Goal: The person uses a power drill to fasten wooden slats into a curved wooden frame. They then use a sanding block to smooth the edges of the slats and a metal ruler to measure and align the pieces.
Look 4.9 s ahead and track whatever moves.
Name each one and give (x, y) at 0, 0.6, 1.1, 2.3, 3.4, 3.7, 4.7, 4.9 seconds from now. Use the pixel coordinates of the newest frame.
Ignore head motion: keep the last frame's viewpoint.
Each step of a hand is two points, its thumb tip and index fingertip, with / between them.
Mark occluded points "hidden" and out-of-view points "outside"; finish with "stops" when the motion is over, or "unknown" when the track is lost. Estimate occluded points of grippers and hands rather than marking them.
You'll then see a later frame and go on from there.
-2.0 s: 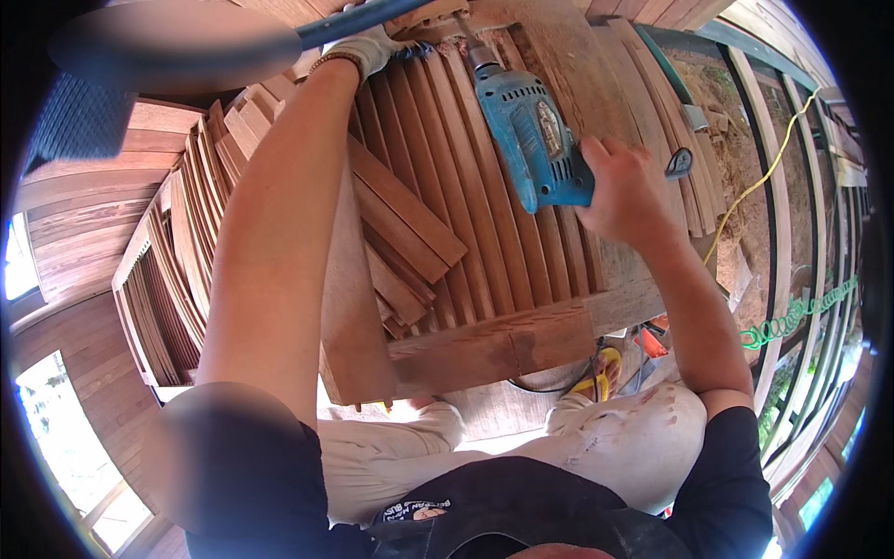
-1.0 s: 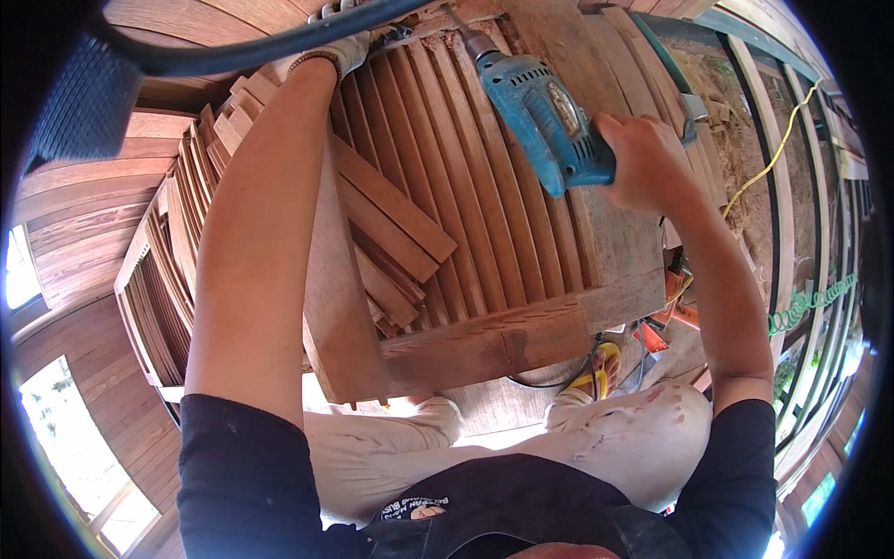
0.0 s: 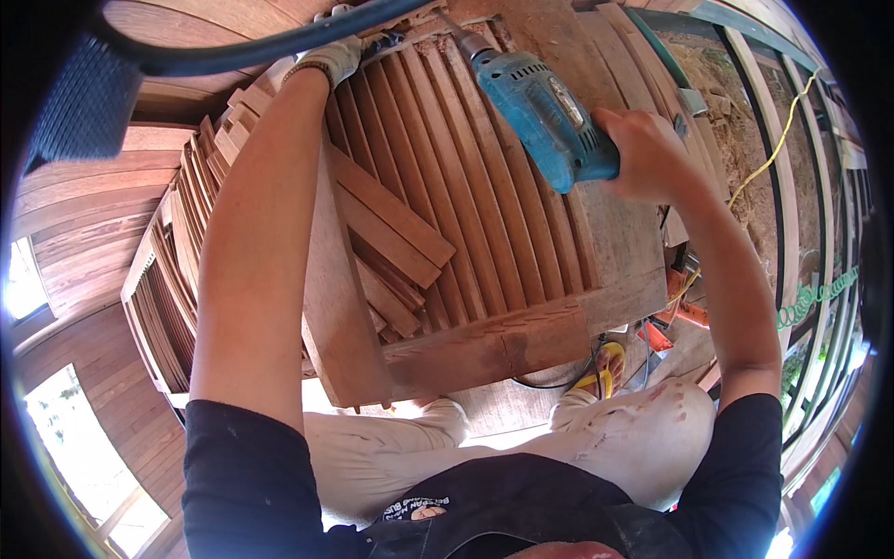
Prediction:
teal power drill: (546, 116) (530, 115) (537, 115) (544, 115) (546, 109) (538, 112) (523, 112) (529, 117)
left hand: (371, 33)/(335, 6) (376, 34)/(342, 2) (377, 40)/(347, 3) (355, 50)/(334, 14) (354, 46)/(335, 9) (352, 51)/(335, 13) (339, 46)/(322, 12) (358, 46)/(335, 12)
right hand: (607, 169)/(602, 136) (598, 167)/(593, 135) (604, 158)/(598, 128) (612, 163)/(604, 130) (609, 157)/(602, 125) (605, 163)/(601, 133) (590, 162)/(587, 133) (593, 172)/(594, 141)

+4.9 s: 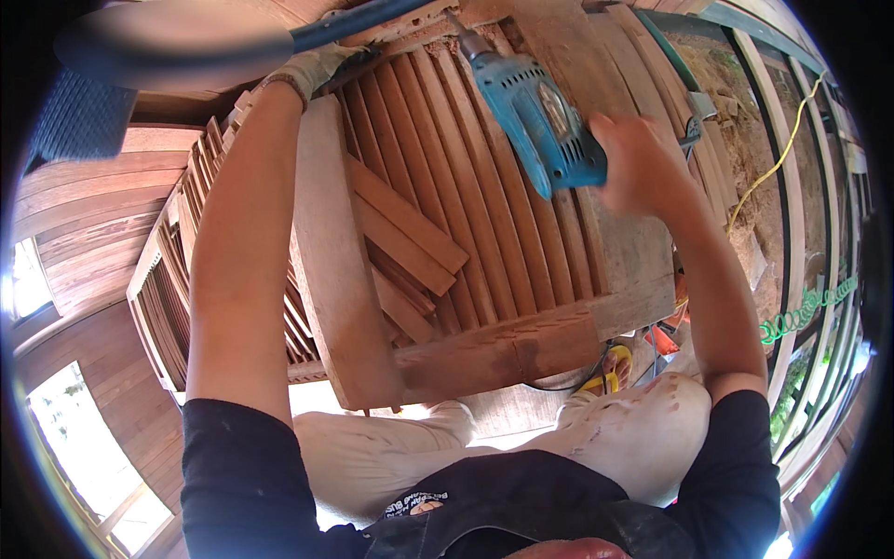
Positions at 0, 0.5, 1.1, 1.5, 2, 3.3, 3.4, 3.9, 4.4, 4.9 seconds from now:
teal power drill: (536, 120) (533, 127) (535, 118) (565, 103) (538, 120) (509, 131) (504, 125) (523, 103) (547, 153) (618, 149)
left hand: (362, 48)/(338, 14) (352, 47)/(330, 13) (359, 46)/(339, 11) (365, 51)/(338, 13) (365, 55)/(339, 15) (376, 49)/(352, 11) (365, 49)/(341, 13) (357, 52)/(332, 15) (390, 55)/(367, 12) (478, 136)/(438, 45)
right hand: (601, 175)/(602, 144) (593, 174)/(591, 143) (605, 166)/(595, 135) (645, 144)/(629, 108) (609, 168)/(600, 136) (572, 184)/(571, 154) (574, 177)/(571, 143) (589, 142)/(581, 108) (622, 183)/(596, 144) (653, 200)/(649, 147)

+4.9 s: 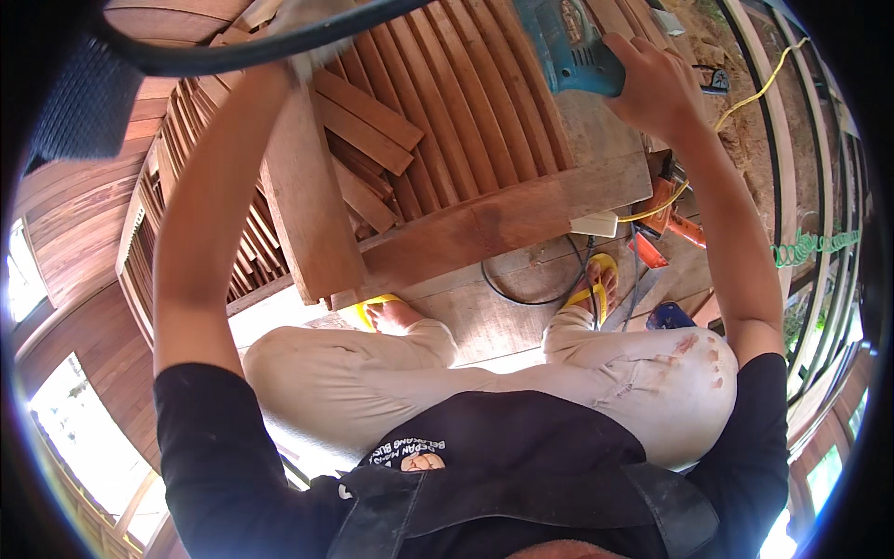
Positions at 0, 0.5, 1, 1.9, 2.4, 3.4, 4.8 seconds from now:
teal power drill: (573, 39) (565, 41) (562, 41) (545, 28) (565, 29) stops
wide wooden board with dowels: (304, 182) (304, 182) (304, 182) (296, 157) (451, 47) (466, 43) (458, 46)
left hand: (422, 20)/outside (493, 258)/(481, 178) (488, 262)/(482, 183) (290, 127)/(281, 132) (428, 8)/(418, 23) (442, 22)/(425, 35) outside
right hand: (617, 89)/(604, 37) (608, 85)/(597, 28) (609, 93)/(591, 30) (567, 90)/(597, 17) (499, 115)/(517, 36) (496, 95)/(509, 38) (516, 113)/(530, 72)

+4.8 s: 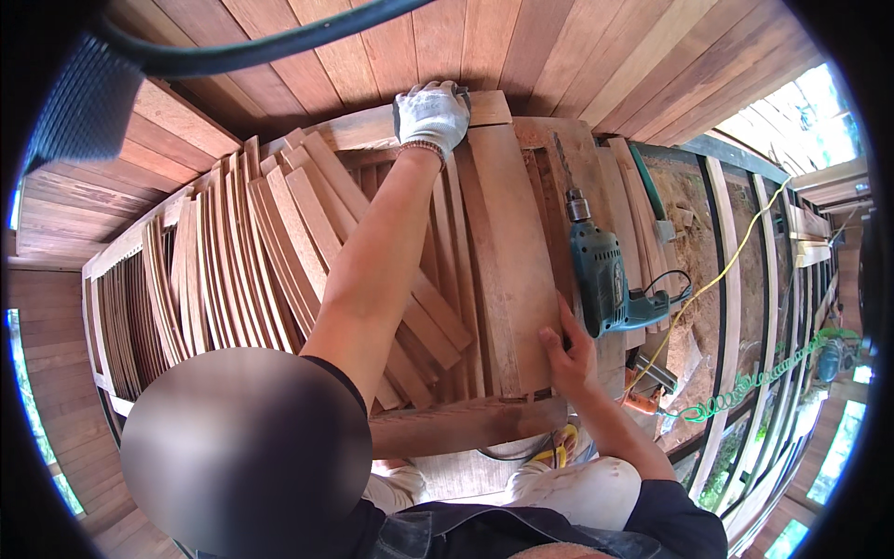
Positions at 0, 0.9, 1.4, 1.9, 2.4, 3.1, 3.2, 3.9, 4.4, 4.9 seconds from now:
wide wooden board with dowels: (513, 254) (510, 249) (490, 254) (486, 257) (491, 235) (513, 258) (502, 264) (504, 254) stops
left hand: (463, 93)/(450, 88) (474, 83)/(450, 97) (453, 111)/(434, 118) (448, 120)/(435, 121) (444, 114)/(431, 116) (461, 142)/(448, 106) (446, 245)/(442, 221) outside/(312, 557) (246, 463)/(244, 432) (469, 369)/(524, 318)
right hand: (544, 330)/(560, 293) (539, 330)/(555, 293) (516, 346)/(533, 326) (513, 348)/(528, 332) (513, 330)/(536, 321) (519, 312)/(545, 311) (523, 312)/(548, 309) (523, 493)/(539, 471) outside (460, 460)/(471, 456)

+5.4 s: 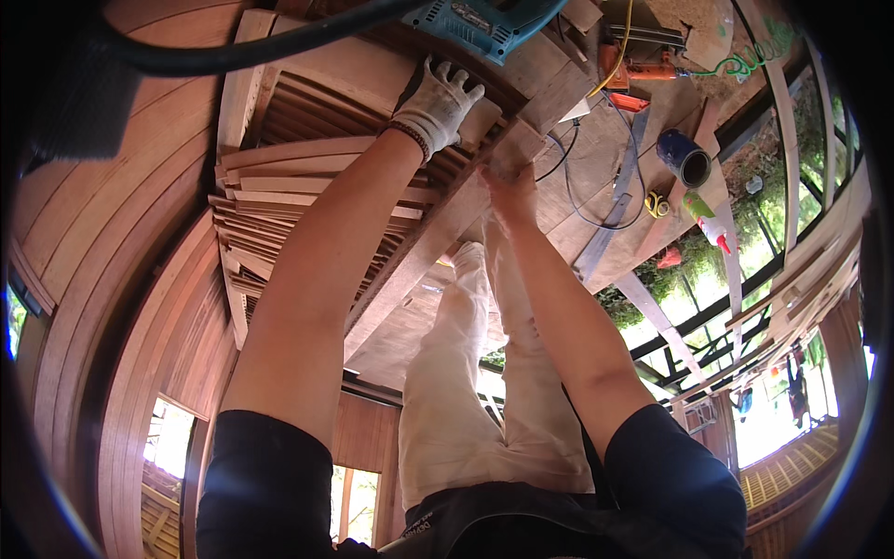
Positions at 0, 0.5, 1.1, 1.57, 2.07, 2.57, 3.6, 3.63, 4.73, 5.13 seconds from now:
teal power drill: (468, 21) (468, 21) (468, 21) (468, 21) outside (540, 2) stops
wide wooden board with dowels: (377, 77) (363, 75) (386, 76) (386, 76) (386, 76) (386, 76) (372, 91) (381, 85) (395, 70) (403, 74)
metal square ruler with orange handle: (626, 161) (626, 161) (626, 161) (626, 161) (626, 161) (626, 161) (626, 161) (626, 161) (654, 169) (706, 200)
left hand: (453, 138)/(477, 85) (450, 135)/(472, 83) (495, 217)/(456, 178) (490, 197)/(458, 173) (489, 185)/(451, 166) (480, 186)/(444, 168) (419, 98)/(416, 94) (417, 98)/(413, 94) (421, 90)/(405, 97) (433, 89)/(407, 102)
right hand: (483, 168)/(512, 156) (477, 170)/(511, 158) (562, 161)/(574, 139) (453, 51)/outside outside (616, 27)/(608, 9) (599, 190)/(615, 173) (600, 190)/(619, 175) (667, 113)/(669, 95) (767, 179)/(775, 160)

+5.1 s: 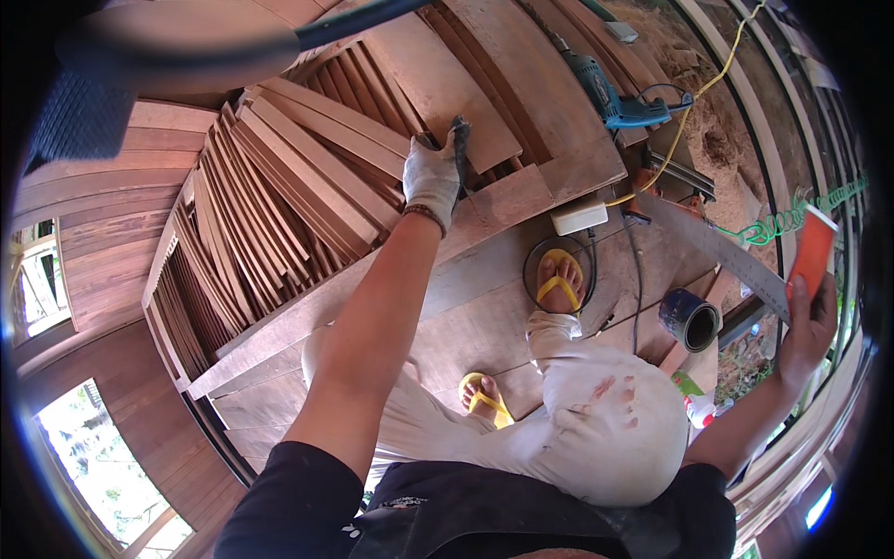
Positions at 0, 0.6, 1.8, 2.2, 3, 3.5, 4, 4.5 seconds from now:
wide wooden board with dowels: (447, 95) (431, 80) (440, 89) (444, 94) (448, 111) (454, 107) (445, 90) (439, 88)
metal square ruler with orange handle: (747, 268) (560, 186) (708, 239) (579, 160) (598, 192) (598, 200) (626, 213) (547, 176)
left hand: (463, 126)/(432, 143) (457, 130)/(422, 141) (459, 135)/(430, 148) (458, 134)/(427, 147) (458, 160)/(436, 161) (445, 155)/(435, 160) (445, 136)/(440, 152) (442, 131)/(441, 139)
right hand: (797, 278)/(803, 260) (609, 230)/(653, 198) (696, 254)/(703, 243) (591, 230)/(597, 216) (601, 213)/(598, 204) (610, 225)/(607, 211) (669, 258)/(662, 243) (560, 231)/(554, 218)

